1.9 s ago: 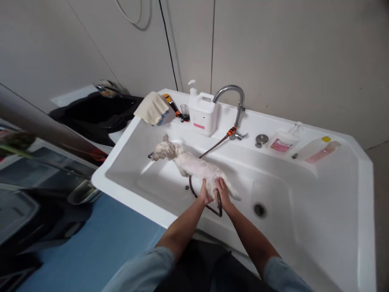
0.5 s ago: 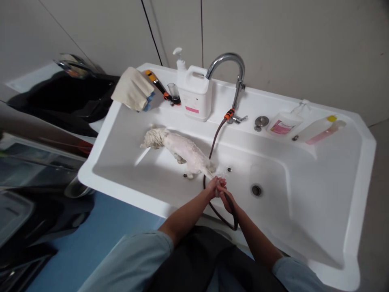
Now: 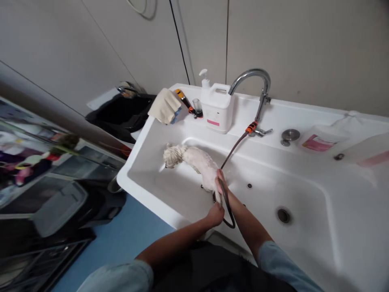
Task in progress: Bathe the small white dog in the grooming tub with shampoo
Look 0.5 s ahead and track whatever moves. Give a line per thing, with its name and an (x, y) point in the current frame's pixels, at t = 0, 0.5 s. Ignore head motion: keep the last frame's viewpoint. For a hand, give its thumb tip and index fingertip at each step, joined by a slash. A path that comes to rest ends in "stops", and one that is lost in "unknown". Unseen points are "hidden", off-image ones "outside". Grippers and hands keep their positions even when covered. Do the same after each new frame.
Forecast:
brown water hose: (230, 215) (222, 202)
left hand: (222, 207)/(224, 206) (218, 208)/(219, 214)

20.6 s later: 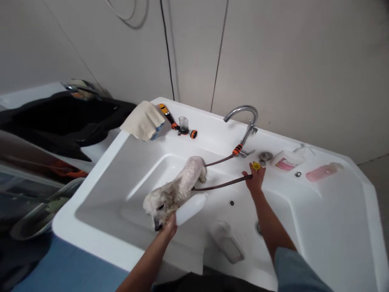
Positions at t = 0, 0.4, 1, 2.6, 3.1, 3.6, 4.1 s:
brown water hose: (222, 185) (215, 223) (204, 225) (167, 194) (172, 203) (178, 213) (181, 216)
translucent squeeze bottle: (190, 208) (191, 208) (193, 207) (149, 203) (153, 208) (158, 213) (161, 203)
yellow bottle cap: (257, 165) (231, 187) (206, 188) (210, 197) (189, 184) (176, 176) (171, 182)
right hand: (243, 169)/(246, 164) (233, 195)/(223, 194) (208, 186)/(204, 192) (202, 227)/(210, 222) unknown

